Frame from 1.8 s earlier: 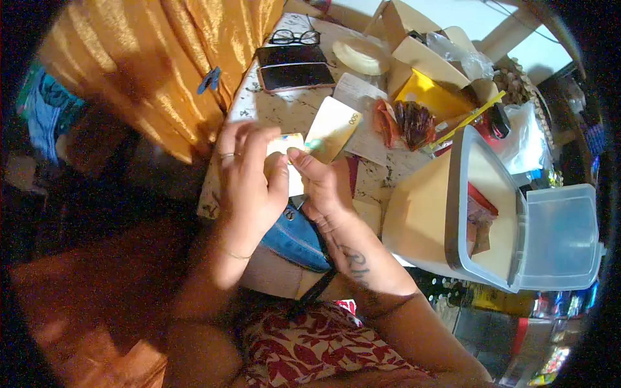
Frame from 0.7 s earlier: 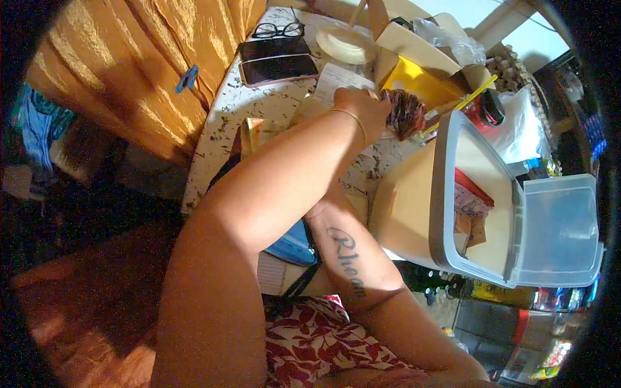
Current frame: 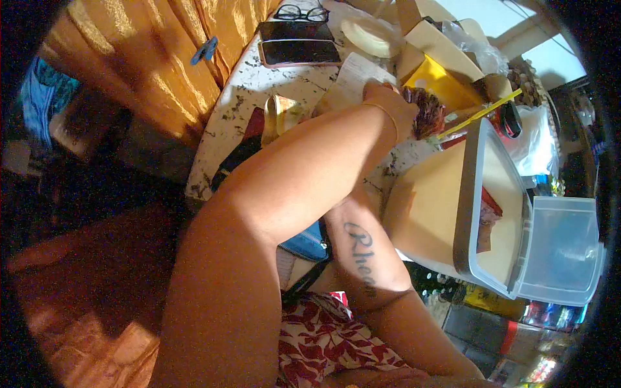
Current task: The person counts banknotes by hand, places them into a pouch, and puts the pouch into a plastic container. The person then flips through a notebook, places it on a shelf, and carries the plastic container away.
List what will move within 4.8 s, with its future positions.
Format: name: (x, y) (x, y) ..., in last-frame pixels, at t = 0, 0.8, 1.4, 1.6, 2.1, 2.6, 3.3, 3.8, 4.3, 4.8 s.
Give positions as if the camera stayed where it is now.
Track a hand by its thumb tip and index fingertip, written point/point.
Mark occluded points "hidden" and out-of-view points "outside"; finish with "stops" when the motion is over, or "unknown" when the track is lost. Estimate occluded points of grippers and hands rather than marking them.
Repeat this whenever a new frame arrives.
stack of banknotes: (281, 113) (283, 113) (339, 119) (310, 142) hidden hidden hidden (326, 118) (321, 126) (329, 128)
folded yellow banknote: hidden hidden (315, 113) (362, 72) (366, 90) (377, 93) (385, 98) (393, 102) stops
left hand: (403, 112)/(404, 106) (417, 104)/(415, 97) (314, 121)/(325, 92) (347, 63)/(357, 52) (364, 61)/(358, 52) (370, 99)/(363, 92) (406, 96)/(386, 92) (303, 90)/(294, 87) (224, 81)/(224, 77) (306, 135)/(311, 103)
right hand: (314, 129)/(307, 114) (315, 115)/(304, 101) (315, 117)/(306, 108) (316, 118)/(306, 109) (308, 127)/(304, 107) (305, 135)/(304, 112) (319, 126)/(313, 107) (309, 122)/(302, 115) (312, 124)/(295, 114) (333, 128)/(321, 99)

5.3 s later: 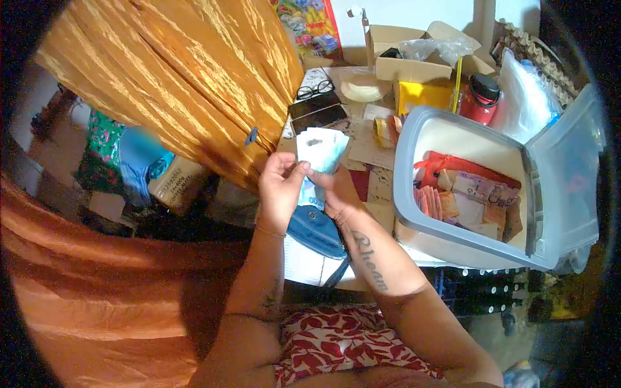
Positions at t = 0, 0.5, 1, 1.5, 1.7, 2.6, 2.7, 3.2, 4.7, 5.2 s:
stack of banknotes: (318, 163) (316, 166) (325, 162) (316, 156) (320, 160) (324, 156) (323, 154) (319, 161) (323, 161) (331, 157)
left hand: (306, 164)/(297, 156) (291, 158)/(294, 155) (256, 158)/(250, 151) (305, 165)/(293, 138) (313, 172)/(305, 135) (315, 158)/(307, 157) (312, 158)/(305, 160) (298, 159)/(298, 153) (297, 163)/(289, 141) (264, 150)/(259, 144)
right hand: (309, 169)/(309, 159) (312, 161)/(312, 157) (311, 167)/(310, 159) (321, 154)/(327, 143) (316, 158)/(318, 145) (308, 167)/(312, 157) (306, 168)/(312, 155) (314, 164)/(318, 153) (314, 163)/(318, 152) (331, 154)/(326, 151)

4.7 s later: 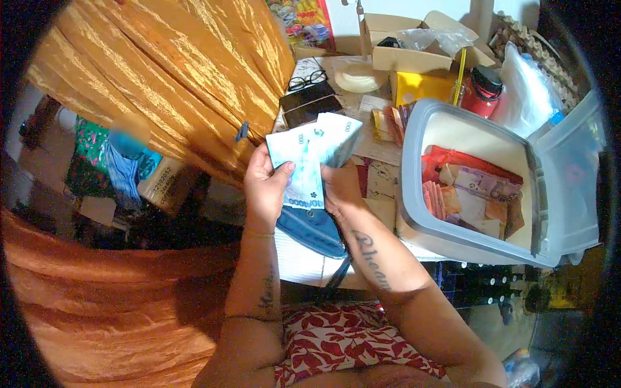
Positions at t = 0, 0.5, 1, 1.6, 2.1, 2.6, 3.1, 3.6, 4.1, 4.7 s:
stack of banknotes: (320, 157) (329, 152) (326, 151) (316, 154) (320, 157) (315, 162) (307, 186) hidden hidden hidden
left hand: (292, 160)/(283, 137) (257, 147)/(251, 140) (252, 139)/(243, 124) (298, 145)/(293, 147) (251, 139)/(233, 122) (297, 160)/(298, 139) (294, 128)/(306, 117) (370, 96)/(366, 91) (383, 106)/(375, 97) (386, 116)/(383, 114)
right hand: (311, 159)/(314, 147) (328, 149)/(322, 146) (322, 150)/(317, 147) (316, 152)/(312, 144) (316, 154)/(315, 146) (314, 158)/(320, 143) (312, 158)/(320, 141) (313, 160)/(320, 150) stops

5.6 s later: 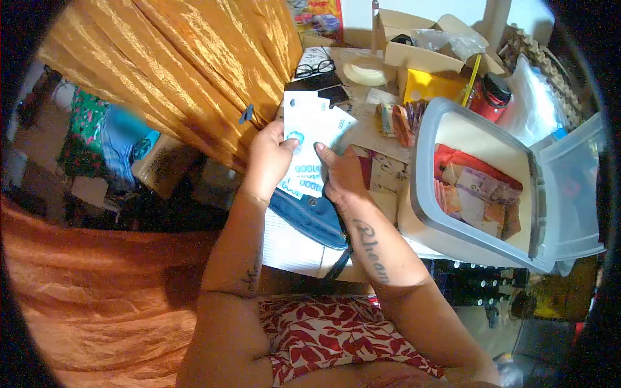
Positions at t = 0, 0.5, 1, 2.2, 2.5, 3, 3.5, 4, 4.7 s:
stack of banknotes: (312, 144) (319, 143) (314, 147) (312, 130) (316, 131) (312, 143) (309, 155) stops
left hand: (299, 138)/(302, 129) (255, 134)/(256, 124) (300, 147)/(298, 137) (384, 99)/(381, 95) (388, 99)/(384, 99) (379, 93)/(376, 92) (278, 153)/(277, 157) (294, 164)/(289, 154) (305, 171)/(295, 161)
right hand: (317, 144)/(325, 129) (320, 146)/(324, 129) (316, 148)/(322, 128) (311, 153)/(313, 140) (316, 149)/(318, 137) (317, 148)/(320, 137) (322, 144)/(328, 133) (318, 141)/(320, 132) (309, 161)/(321, 149)

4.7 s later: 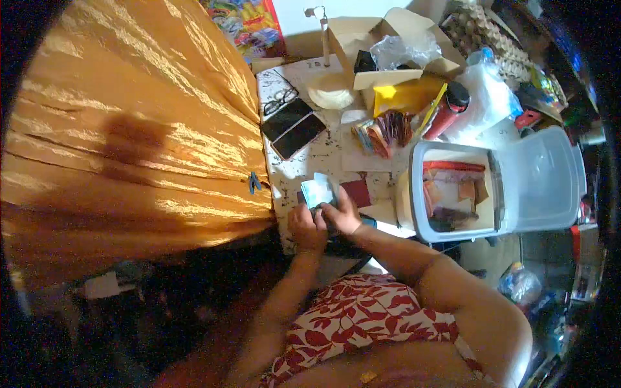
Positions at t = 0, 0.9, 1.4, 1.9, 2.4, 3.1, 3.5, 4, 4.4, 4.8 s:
stack of banknotes: (318, 192) (348, 215) (327, 211) (339, 212) (338, 216) (365, 226) (359, 236) (351, 234) (348, 234) (356, 238)
folded blue banknote: (360, 139) (360, 139) (360, 139) (360, 139) (360, 139) (365, 126) (358, 116) (351, 127) (351, 127) (359, 129)
left hand: (319, 209)/(307, 203) (318, 213)/(318, 210) (320, 221)/(317, 208) (336, 224)/(328, 197) (320, 230)/(317, 221) (357, 130)/(355, 127) (347, 115)/(344, 116) (325, 199)/(324, 198) (343, 187)/(338, 185) (348, 124)/(343, 119)
right hand: (323, 204)/(326, 188) (352, 222)/(353, 202) (330, 214)/(330, 197) (341, 202)/(336, 197) (344, 202)/(339, 202) (364, 230)/(356, 221) (363, 236)/(355, 222) (351, 228)/(345, 216) (356, 216)/(348, 213) (364, 230)/(358, 225)

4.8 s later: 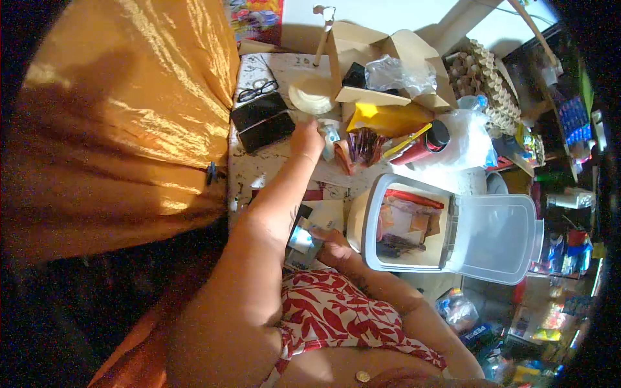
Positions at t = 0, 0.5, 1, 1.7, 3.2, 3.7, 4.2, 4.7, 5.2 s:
stack of banknotes: (304, 244) (307, 244) (301, 236) (289, 228) (301, 224) (295, 235) (297, 234) (293, 227) (297, 227)
left hand: (321, 131)/(317, 126) (341, 138)/(335, 134) (292, 210)/(286, 207) (266, 220)/(262, 218) (296, 253)/(295, 242) (287, 235)/(281, 214) (261, 197)/(257, 192) (290, 241)/(291, 239) (289, 226)/(288, 215)
right hand: (313, 239)/(308, 233) (311, 232)/(304, 230) (308, 232)/(305, 221) (290, 218)/(281, 217) (309, 215)/(284, 221) (298, 227)/(286, 220) (304, 224)/(296, 216) (309, 215)/(294, 217) (295, 226)/(288, 214)

